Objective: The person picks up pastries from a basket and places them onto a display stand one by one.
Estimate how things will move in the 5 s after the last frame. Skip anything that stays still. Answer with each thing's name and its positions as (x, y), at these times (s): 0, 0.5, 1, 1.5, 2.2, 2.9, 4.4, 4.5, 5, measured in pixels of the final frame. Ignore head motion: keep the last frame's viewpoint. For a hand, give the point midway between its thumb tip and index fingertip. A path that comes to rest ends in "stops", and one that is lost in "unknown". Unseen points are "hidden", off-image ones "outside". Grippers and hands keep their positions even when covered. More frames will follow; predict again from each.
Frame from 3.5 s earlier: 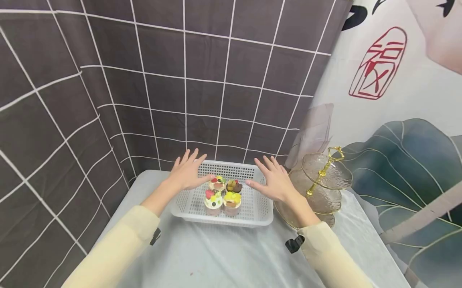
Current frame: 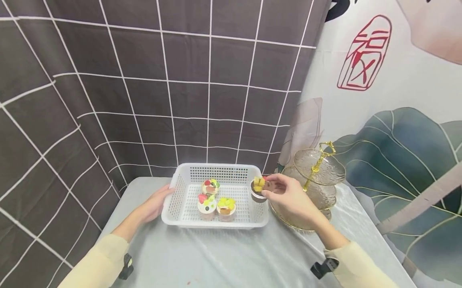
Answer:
chocolate cupcake with yellow fruit: (260, 189) (303, 166) (312, 162) stops
right hand: (267, 187) (311, 166) (324, 160) (322, 161) (325, 164) (261, 170) (216, 181) (215, 182) (215, 187)

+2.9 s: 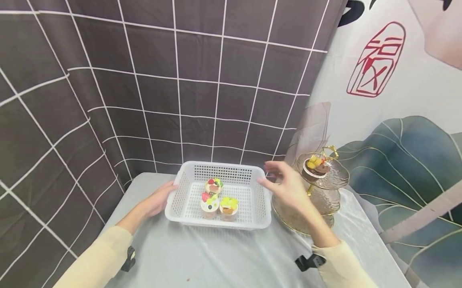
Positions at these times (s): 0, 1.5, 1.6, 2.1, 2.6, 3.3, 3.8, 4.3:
cream cupcake with red berry and green garnish: (214, 186) (214, 186) (214, 186) (213, 187) (215, 186) (213, 187) (224, 175) (247, 182)
right hand: (266, 172) (220, 180) (218, 181) (218, 186) (218, 187) (217, 187) (228, 179) (253, 183)

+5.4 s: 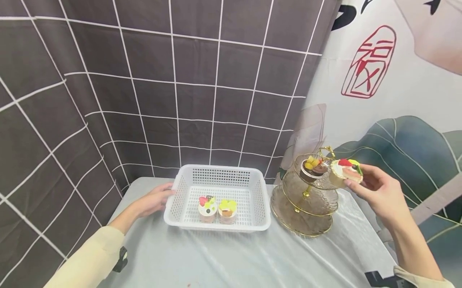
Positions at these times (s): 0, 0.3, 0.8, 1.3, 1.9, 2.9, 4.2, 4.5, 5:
pink cupcake with yellow topping: (227, 210) (227, 210) (227, 210) (227, 210) (227, 210) (227, 209) (312, 208) (337, 219) (346, 211)
right hand: (354, 176) (352, 173) (344, 173) (353, 169) (273, 188) (229, 211) (319, 211) (343, 219) (354, 213)

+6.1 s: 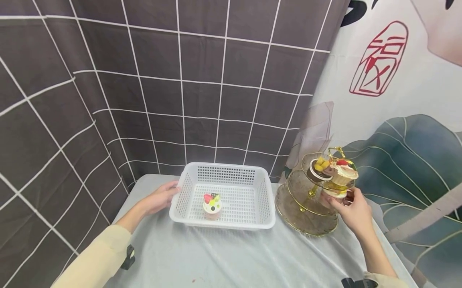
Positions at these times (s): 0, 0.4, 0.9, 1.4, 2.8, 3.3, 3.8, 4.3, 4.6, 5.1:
pink cupcake with strawberry and blueberry: (212, 206) (212, 206) (212, 206) (212, 206) (212, 206) (212, 206) (212, 206) (222, 193) (251, 188) (299, 200)
right hand: (342, 195) (336, 187) (337, 188) (349, 198) (222, 199) (214, 209) (214, 210) (226, 195) (255, 190) (303, 203)

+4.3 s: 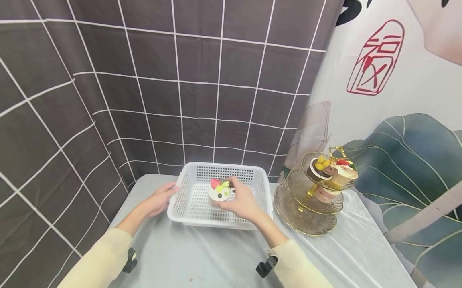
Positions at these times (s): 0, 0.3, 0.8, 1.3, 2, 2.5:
pink cupcake with strawberry and blueberry: (219, 192) (247, 187) (295, 200) (309, 202) (309, 193) (309, 190)
right hand: (222, 194) (251, 189) (299, 202) (315, 203) (316, 193) (313, 192)

